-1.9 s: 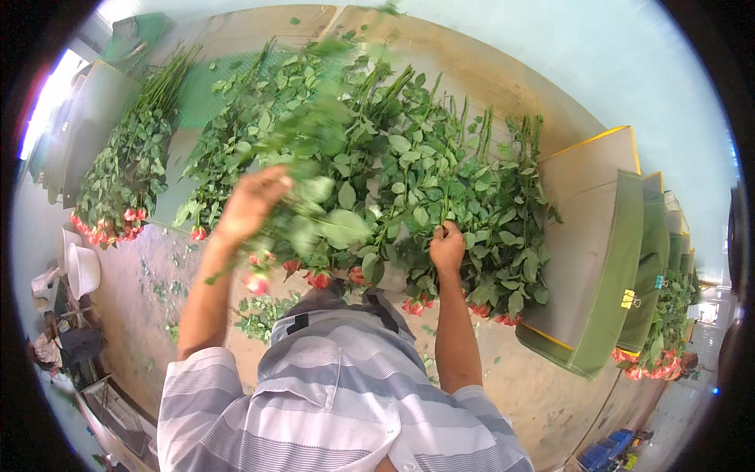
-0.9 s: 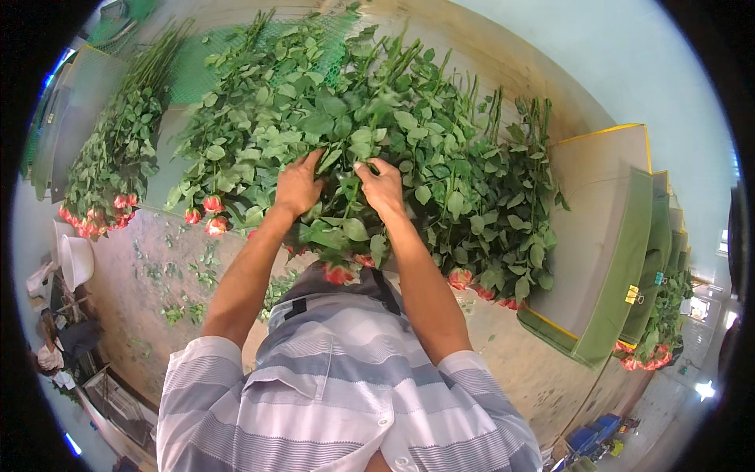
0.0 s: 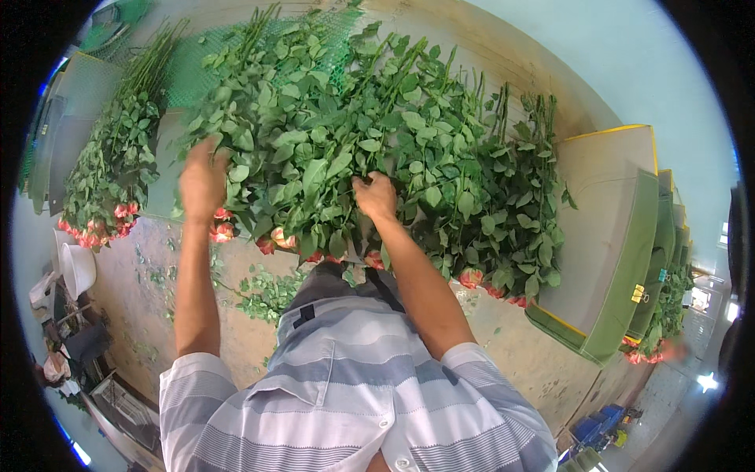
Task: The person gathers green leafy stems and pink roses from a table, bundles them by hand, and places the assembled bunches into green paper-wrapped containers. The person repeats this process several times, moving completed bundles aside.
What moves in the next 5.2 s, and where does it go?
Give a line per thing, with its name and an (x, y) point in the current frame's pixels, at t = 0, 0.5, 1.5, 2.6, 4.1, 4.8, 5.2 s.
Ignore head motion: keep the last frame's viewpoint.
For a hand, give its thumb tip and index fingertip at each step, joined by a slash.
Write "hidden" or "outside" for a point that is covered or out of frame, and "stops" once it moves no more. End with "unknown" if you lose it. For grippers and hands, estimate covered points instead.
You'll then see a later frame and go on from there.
cream rose with leafy stem: (301, 177) (298, 169) (295, 155) (303, 159) (337, 160) (347, 170) (316, 169)
left hand: (226, 154)/(217, 143) (301, 171)/(306, 162) (306, 180)/(308, 175) (301, 180)/(297, 176) (343, 198)/(348, 189) (348, 193)/(345, 186) (318, 192)/(323, 189)
right hand: (360, 178)/(370, 178) (416, 186)/(411, 179) (333, 172)/(334, 166) (360, 168)/(370, 165) (249, 115)/(258, 112) (400, 171)/(403, 166) (441, 167)/(438, 159)

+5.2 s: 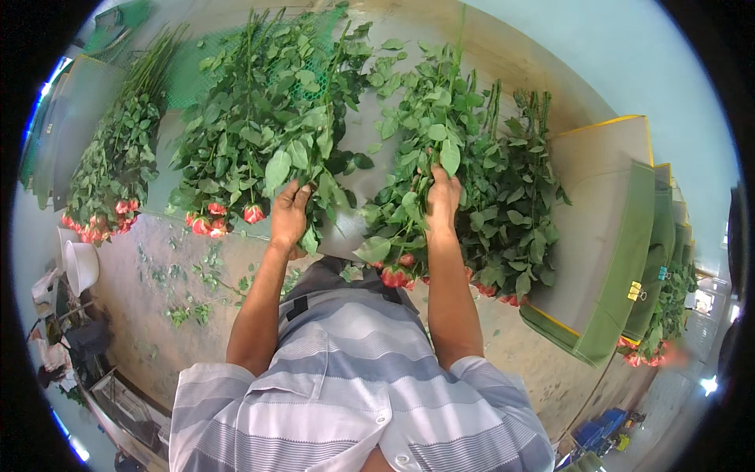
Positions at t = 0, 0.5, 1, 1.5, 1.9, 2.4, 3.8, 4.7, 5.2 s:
bunch of pink roses with leafy stems: (234, 136) (234, 136) (234, 136) (229, 129) (187, 133) (186, 147) (610, 403) (640, 348) (643, 340)
left hand: (308, 189)/(314, 186) (295, 184)/(290, 175) (259, 153)/(216, 140) (227, 164)/(208, 136) (189, 168)/(194, 163) (216, 206)/(211, 184) (574, 377)/(588, 364) (541, 346)/(540, 338) (502, 349)/(500, 346)
right hand: (430, 164)/(428, 156) (373, 167)/(379, 161) (311, 181)/(316, 165) (341, 201)/(341, 191) (382, 221)/(380, 211) (263, 272)/(310, 181) (591, 396)/(590, 395) (633, 350)/(630, 349) (638, 342)/(636, 340)

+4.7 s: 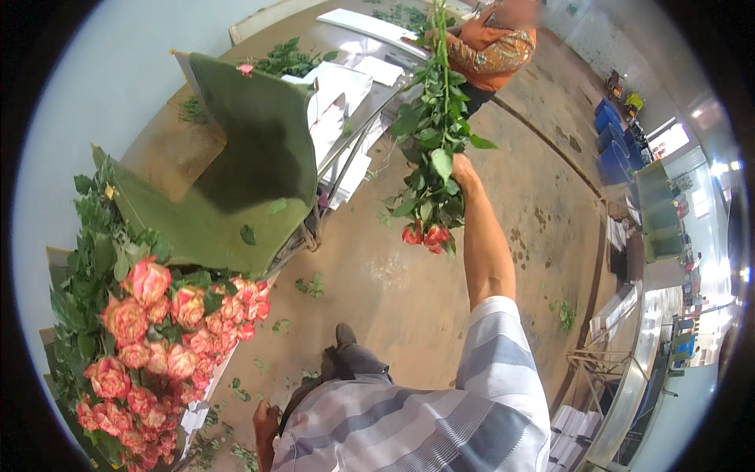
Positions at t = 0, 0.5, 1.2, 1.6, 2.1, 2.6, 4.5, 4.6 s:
bunch of pink roses with leafy stems: (436, 136) (427, 121) (392, 108) hidden hidden hidden hidden hidden
left hand: (276, 410)/(270, 401) (290, 425)/(289, 423) (310, 457)/(309, 454) (316, 443)/(311, 440) outside outside (129, 467)/(131, 463) (129, 468)/(131, 466)
right hand: (436, 156)/(440, 157) (432, 132)/(431, 134) (407, 97)/(405, 90) (386, 187)/(389, 174) (276, 423)/(279, 422) outside (133, 426)/(132, 417) (133, 426)/(132, 417)

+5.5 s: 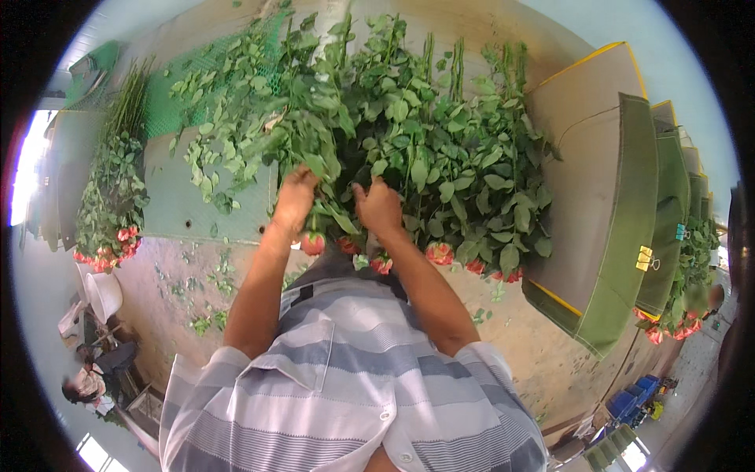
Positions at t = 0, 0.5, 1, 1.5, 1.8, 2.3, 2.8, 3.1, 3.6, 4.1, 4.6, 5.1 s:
bunch of pink roses with leafy stems: (377, 136) (381, 142) (378, 140) (375, 146) (378, 141) (377, 136) (378, 138) (383, 139) (376, 133) (384, 144) (397, 137) (459, 171)
left hand: (319, 174)/(325, 168) (363, 186)/(361, 179) (366, 185)/(360, 180) (364, 195)/(358, 192) (364, 199)/(358, 198) (340, 172)/(327, 165) (353, 167)/(352, 150) (354, 169)/(355, 153) (359, 167)/(364, 158) (310, 172)/(295, 160) (361, 187)/(358, 169) (393, 203)/(397, 180)
right hand: (359, 189)/(370, 188) (381, 197)/(389, 192) (383, 196)/(390, 192) (386, 195)/(394, 184) (369, 183)/(388, 181) (377, 182)/(390, 182) (374, 184)/(390, 182) (373, 184)/(389, 184) (360, 180)/(378, 171) (384, 176)/(382, 171) (401, 186)/(389, 169) (473, 213)/(460, 199)

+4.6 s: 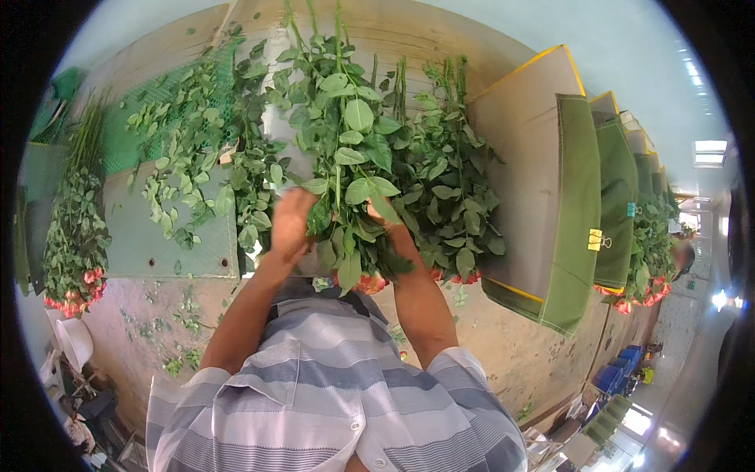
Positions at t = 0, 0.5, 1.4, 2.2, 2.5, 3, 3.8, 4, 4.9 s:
bunch of pink roses with leafy stems: (348, 159) (409, 188) (460, 161) hidden hidden hidden hidden hidden hidden
bunch of pink and cream roses: (393, 168) (393, 168) (393, 168) (345, 176) (349, 177) (353, 172) (351, 173) (345, 168) (377, 179)
cream rose with leafy stem: (254, 183) (254, 183) (254, 183) (317, 189) hidden hidden hidden hidden hidden
left hand: (317, 211)/(313, 194) (349, 224)/(351, 202) (265, 208)/(255, 200) (328, 225)/(328, 214) (322, 219)/(325, 210) (317, 221)/(320, 212) (318, 221)/(322, 206) (321, 220)/(330, 203) (327, 247)/(329, 229)
right hand: (355, 206)/(342, 191) (427, 225)/(413, 214) (453, 208)/(466, 193) (396, 207)/(406, 196) (398, 202)/(412, 191) (399, 192)/(412, 184) (374, 196)/(393, 192) (358, 195)/(379, 190) (373, 228)/(394, 207)

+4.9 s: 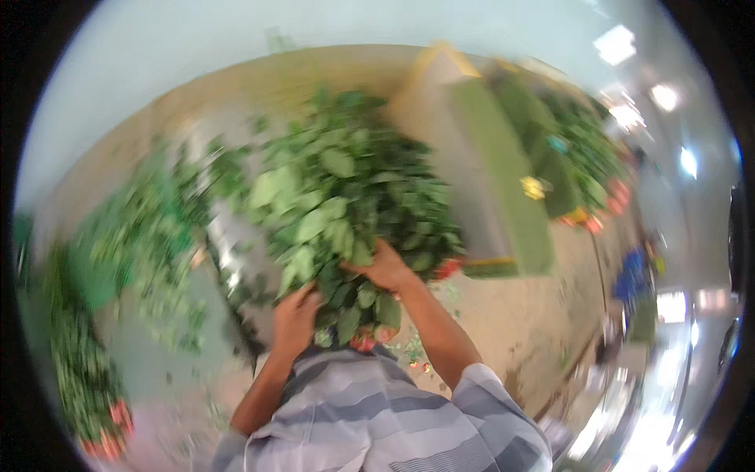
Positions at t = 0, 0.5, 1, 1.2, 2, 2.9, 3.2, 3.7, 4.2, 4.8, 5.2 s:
bunch of pink and cream roses: (330, 224) (649, 175) (582, 163) (582, 163) (582, 163) (582, 163) (582, 163) (582, 163) (582, 163) (582, 163) hidden
bunch of pink roses with dark leaves: (413, 201) (413, 201) (413, 201) (413, 201) (379, 194) (570, 276) (627, 256) (623, 131) (594, 147) (594, 147) hidden
left hand: (315, 299)/(310, 284) (291, 277)/(297, 272) (349, 255)/(336, 244) (385, 227)/(366, 224) (385, 226)/(389, 234) (548, 351)/(553, 335) (590, 320)/(590, 293) (511, 294)/(507, 293) (523, 287)/(515, 283) (487, 337)/(476, 331) (415, 364)/(397, 358)
right hand: (345, 266)/(355, 241) (652, 178)/(666, 160) (587, 160)/(594, 149) (571, 278)/(576, 250) (386, 236)/(396, 214) (551, 349)/(562, 320) (602, 306)/(608, 293) (628, 157)/(636, 143) (625, 150)/(629, 139) (518, 317)/(509, 311) (442, 335)/(430, 328)

